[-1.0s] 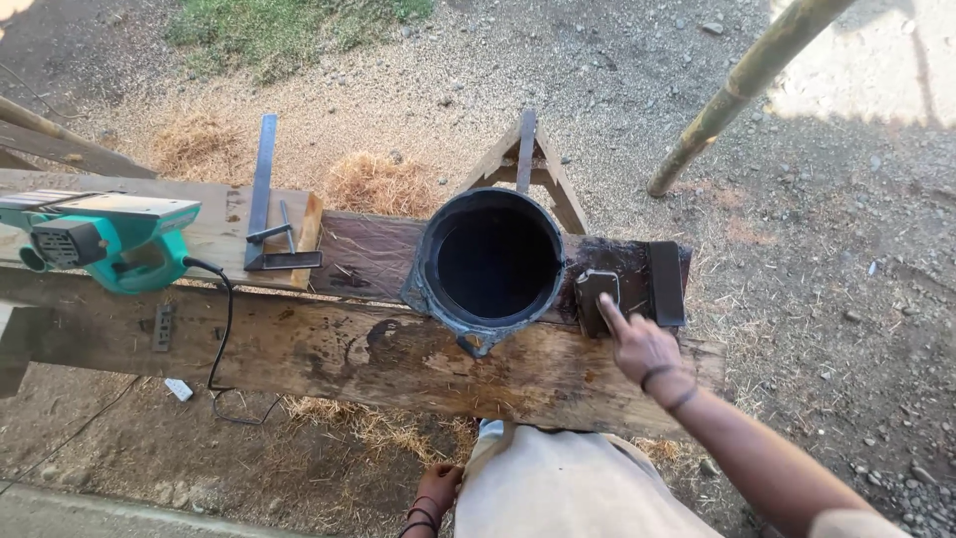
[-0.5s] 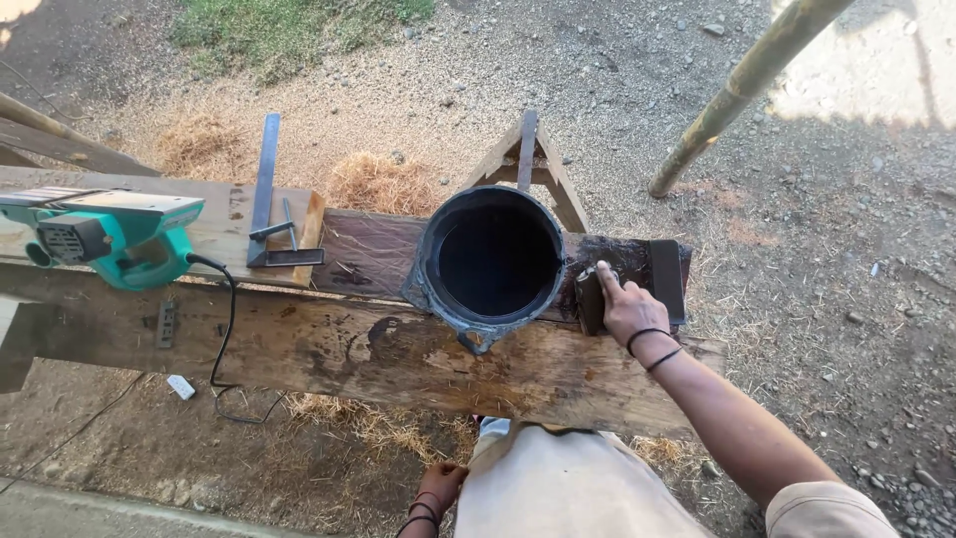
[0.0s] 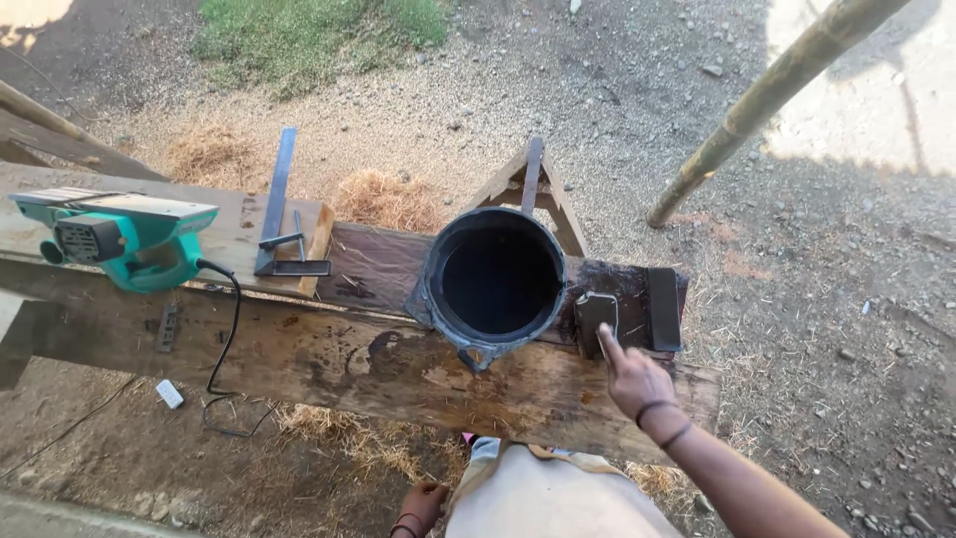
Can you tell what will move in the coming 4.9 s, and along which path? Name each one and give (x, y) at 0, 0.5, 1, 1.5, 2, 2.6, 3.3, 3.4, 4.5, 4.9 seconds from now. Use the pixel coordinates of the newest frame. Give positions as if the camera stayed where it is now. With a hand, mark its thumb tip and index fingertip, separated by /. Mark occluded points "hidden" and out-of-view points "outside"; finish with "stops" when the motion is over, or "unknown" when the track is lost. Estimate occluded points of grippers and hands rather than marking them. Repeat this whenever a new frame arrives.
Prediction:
slotted metal planer blade: (603, 345) (603, 329) (598, 302) (601, 348) (601, 314) (603, 302) (552, 378) (545, 383) (510, 392) (508, 396)
left hand: (452, 483)/(449, 486) (449, 470)/(447, 474) (453, 476)/(444, 485) (451, 472)/(448, 478) (453, 465)/(456, 467) (459, 476)/(457, 476) (486, 408)/(504, 380) (484, 413)/(502, 384) (471, 418)/(482, 393) (472, 419)/(482, 392)
right hand: (608, 358)/(603, 325) (610, 342)/(603, 310) (600, 310)/(597, 281) (603, 363)/(598, 329) (606, 323)/(599, 293) (605, 309)/(606, 283) (552, 405)/(553, 381) (546, 410)/(549, 387) (517, 418)/(513, 386) (513, 423)/(510, 392)

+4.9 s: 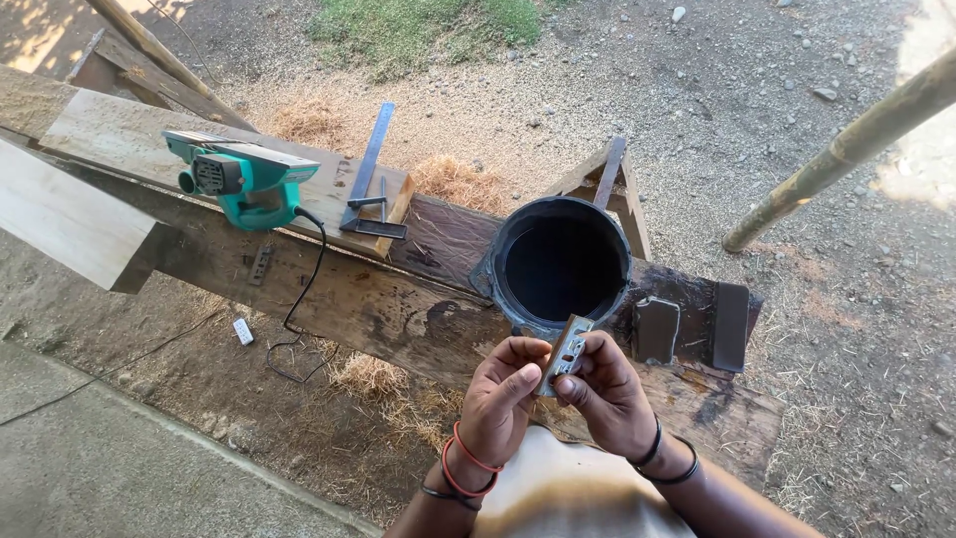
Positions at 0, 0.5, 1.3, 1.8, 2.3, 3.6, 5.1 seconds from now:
slotted metal planer blade: (565, 356) (558, 365) (544, 377) (540, 379) (541, 379) (413, 420) hidden
short chipped brown whetstone: (656, 330) (656, 330) (656, 330) (656, 330) (656, 330) (682, 316) (554, 285)
left hand: (528, 367)/(541, 347) (525, 364)/(542, 346) (518, 353)/(540, 345) (512, 348)/(543, 344) (502, 348)/(544, 347) (414, 415)/(414, 414) (407, 435)/(400, 436)
right hand: (564, 383)/(565, 355) (559, 393)/(557, 363) (547, 405)/(543, 376) (545, 407)/(541, 378) (544, 405)/(543, 379) (696, 319)/(661, 309) (724, 330)/(763, 338)

